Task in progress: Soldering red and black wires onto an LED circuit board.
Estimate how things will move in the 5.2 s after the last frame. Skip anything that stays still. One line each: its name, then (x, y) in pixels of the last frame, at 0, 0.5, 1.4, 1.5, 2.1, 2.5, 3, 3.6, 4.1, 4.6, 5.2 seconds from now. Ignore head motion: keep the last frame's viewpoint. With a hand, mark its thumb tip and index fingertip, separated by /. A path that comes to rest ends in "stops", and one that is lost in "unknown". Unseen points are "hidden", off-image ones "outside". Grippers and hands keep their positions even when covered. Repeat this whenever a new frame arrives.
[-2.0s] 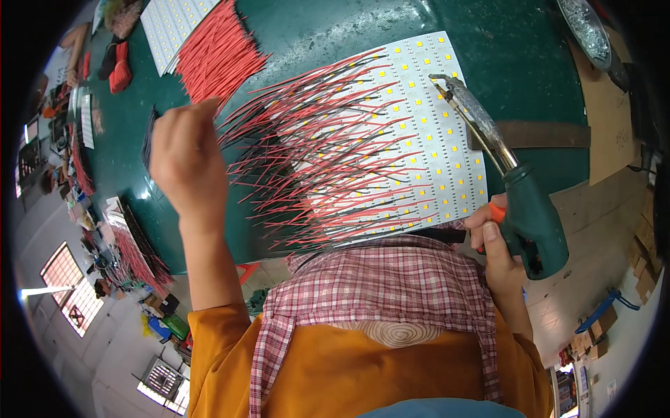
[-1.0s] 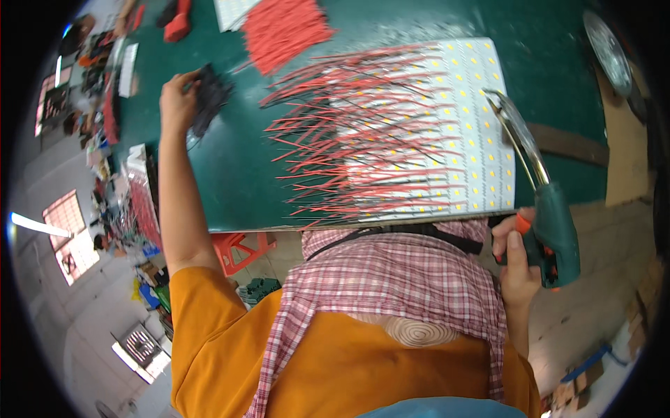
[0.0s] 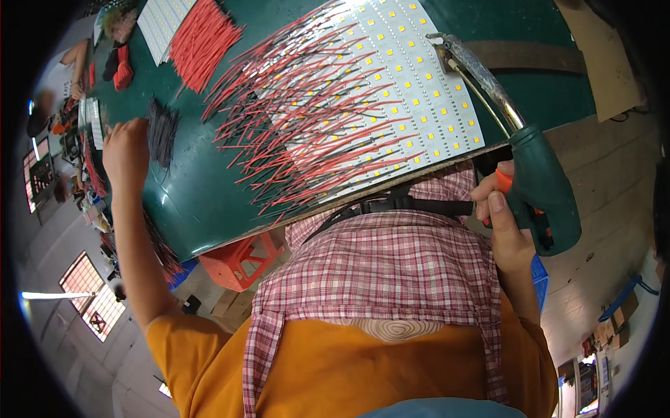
green soldering gun: (530, 152) (529, 196) (506, 220) (506, 221) (511, 214) (508, 214) (515, 205) (519, 204) (512, 196) (519, 191) (510, 186)
small bunch of black wires: (146, 123) (207, 113) (415, 146) (415, 146) (407, 140) (410, 136) (403, 123) (405, 126) (399, 110) (401, 112) (395, 100)
left hand: (136, 126)/(137, 124) (203, 134)/(207, 122) (398, 156)/(404, 145) (397, 156)/(403, 145) (386, 150)/(395, 132) (389, 145)/(398, 130) (382, 142)/(390, 122) (383, 141)/(390, 120) (368, 117)/(388, 105) (379, 130)/(388, 109) (374, 120)/(383, 98)
right hand: (491, 196)/(495, 161) (495, 231)/(497, 196) (478, 249)/(482, 238) (479, 248)/(481, 239) (478, 244)/(483, 227) (476, 242)/(481, 227) (480, 235)/(483, 219) (481, 238)/(483, 221) (477, 232)/(483, 213) (486, 229)/(482, 224) (479, 222)/(478, 213)

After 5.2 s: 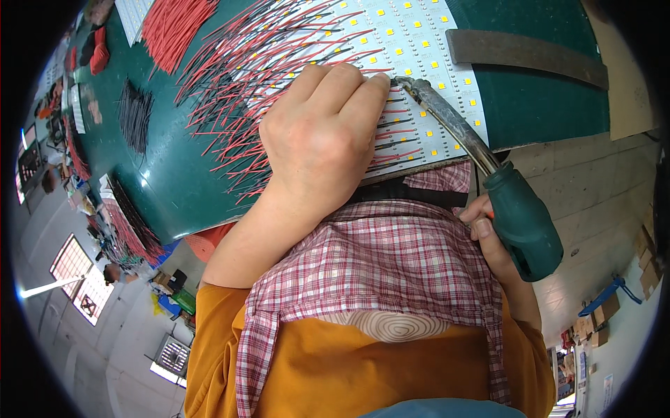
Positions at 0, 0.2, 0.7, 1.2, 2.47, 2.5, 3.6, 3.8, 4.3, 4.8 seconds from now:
green soldering gun: (506, 184) (512, 187) (509, 176) (516, 180) (508, 154) (508, 153) (531, 135) (535, 139) (532, 152) (529, 155)
small bunch of black wires: (392, 84) (391, 85) (380, 69) (384, 72) (371, 54) (365, 48) hidden hidden hidden hidden
left hand: (366, 104)/(378, 81) (365, 107)/(374, 83) (351, 91)/(365, 71) (360, 97)/(369, 73) (348, 75)/(357, 57) (345, 71)/(354, 52) (305, 64)/(308, 45) (150, 117)/(143, 105) (127, 109)/(125, 99) (107, 124)/(106, 119)
right hand: (470, 217)/(470, 208) (473, 220)/(469, 211) (471, 217)/(474, 188) (471, 218)/(469, 203) (468, 197)/(462, 189) (467, 195)/(462, 188) (494, 185)/(494, 154) (494, 188)/(496, 154) (489, 194)/(491, 159) (485, 198)/(487, 166)

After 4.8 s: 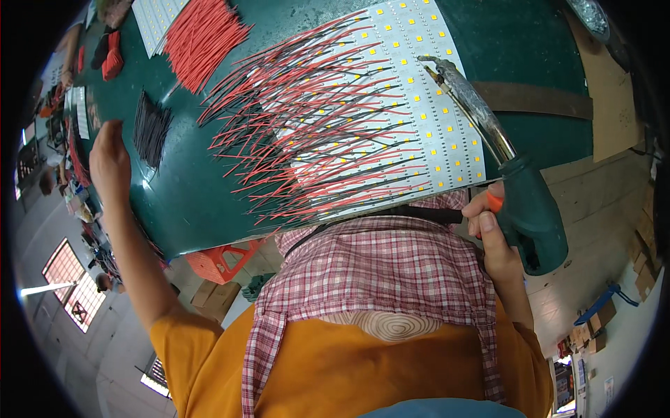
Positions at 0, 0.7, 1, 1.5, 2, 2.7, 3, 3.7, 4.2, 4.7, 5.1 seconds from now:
green soldering gun: (519, 178) (517, 164) (510, 173) (505, 180) (516, 168) (505, 155) (539, 157) (527, 156) (534, 174) (539, 178) (535, 174)
small bunch of black wires: hidden (278, 60) (393, 66) (400, 70) (393, 68) (390, 50) (392, 53) hidden hidden hidden hidden
left hand: (119, 127)/(118, 121) (253, 80)/(266, 65) (370, 86)/(378, 68) (375, 92)/(384, 74) (371, 81)/(379, 69) (361, 63)/(377, 52) (365, 64)/(379, 53) (166, 137)/(165, 128) (213, 4)/outside (188, 0)/outside outside
right hand: (480, 216)/(483, 188) (477, 208)/(473, 195) (471, 214)/(467, 207) (469, 218)/(465, 213) (476, 210)/(470, 205) (467, 205)/(464, 195) (486, 206)/(487, 181) (492, 201)/(495, 173) (494, 211)/(503, 183) stops

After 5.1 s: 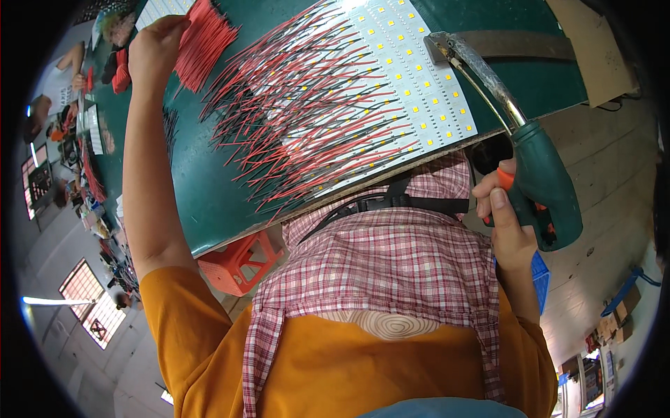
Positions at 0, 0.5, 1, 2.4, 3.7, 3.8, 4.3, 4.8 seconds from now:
green soldering gun: (532, 142) (528, 147) (512, 150) (489, 206) (505, 199) (507, 198) (503, 193) (509, 192)
small bunch of red wires: (188, 28) (184, 28) (153, 153) (404, 129) (403, 119) (405, 119) (401, 107) (403, 113)
left hand: (182, 25)/(181, 20) (178, 33)/(180, 29) (188, 147)/(188, 151) (389, 133)/(393, 122) (389, 127)/(392, 115) (390, 128)/(393, 116) (380, 124)/(388, 105) (384, 126)/(390, 110)
right hand: (493, 192)/(497, 158) (494, 189)/(496, 158) (475, 192)/(477, 163) (463, 233)/(471, 218) (468, 229)/(468, 220) (469, 229)/(471, 216) (474, 225)/(472, 216) (474, 228)/(477, 205)

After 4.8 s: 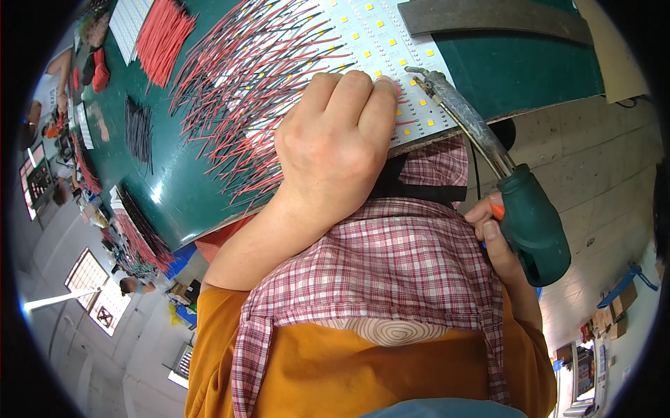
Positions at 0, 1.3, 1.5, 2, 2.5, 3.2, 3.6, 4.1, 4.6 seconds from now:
green soldering gun: (518, 186) (517, 175) (514, 171) (526, 172) (523, 165) (530, 163) (523, 155) (538, 151) (524, 144)
small bunch of red wires: (398, 91) (379, 74) (385, 65) (389, 66) (390, 56) (386, 46) (384, 41) (384, 42) (376, 30)
left hand: (376, 106)/(382, 88) (360, 92)/(371, 72) (357, 86)/(370, 68) (367, 93)/(373, 67) (363, 76)/(372, 57) unknown
right hand: (476, 222)/(482, 197) (475, 213)/(473, 200) (476, 213)/(477, 189) (476, 215)/(475, 196) (482, 207)/(481, 187) (485, 207)/(480, 196) (484, 198)/(482, 177) (490, 202)/(487, 184) (481, 195)/(476, 189)

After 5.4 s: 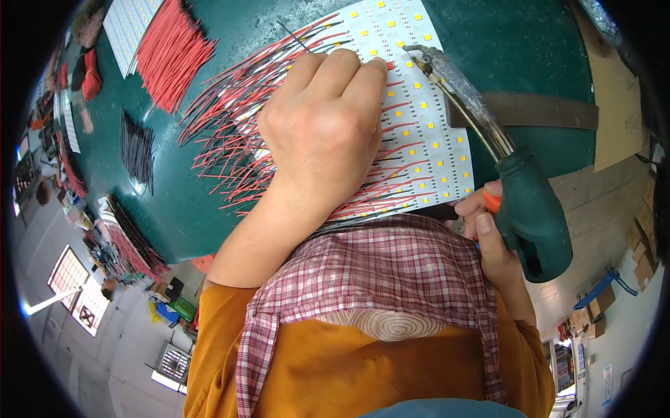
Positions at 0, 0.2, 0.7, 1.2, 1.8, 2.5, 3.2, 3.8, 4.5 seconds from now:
green soldering gun: (519, 170) (508, 171) (522, 167) (509, 159) (516, 148) (508, 139) (517, 121) (536, 128) (508, 166)
small bunch of red wires: (390, 66) (392, 65) (394, 67) (384, 50) (384, 53) (383, 35) (377, 19) (378, 18) hidden
left hand: (359, 81)/(377, 71) (366, 91)/(377, 72) (368, 96)/(376, 75) (357, 82)/(369, 58) (358, 79)/(370, 56) (353, 58)/(366, 43) (352, 43)/(361, 28) (356, 40)/(361, 29) (363, 82)/(377, 60)
right hand: (476, 214)/(471, 193) (472, 213)/(467, 204) (481, 214)/(485, 179) (470, 202)/(468, 187) (473, 200)/(473, 182) (474, 195)/(469, 183) (481, 181)/(480, 153) (491, 184)/(496, 149) (472, 208)/(471, 198)

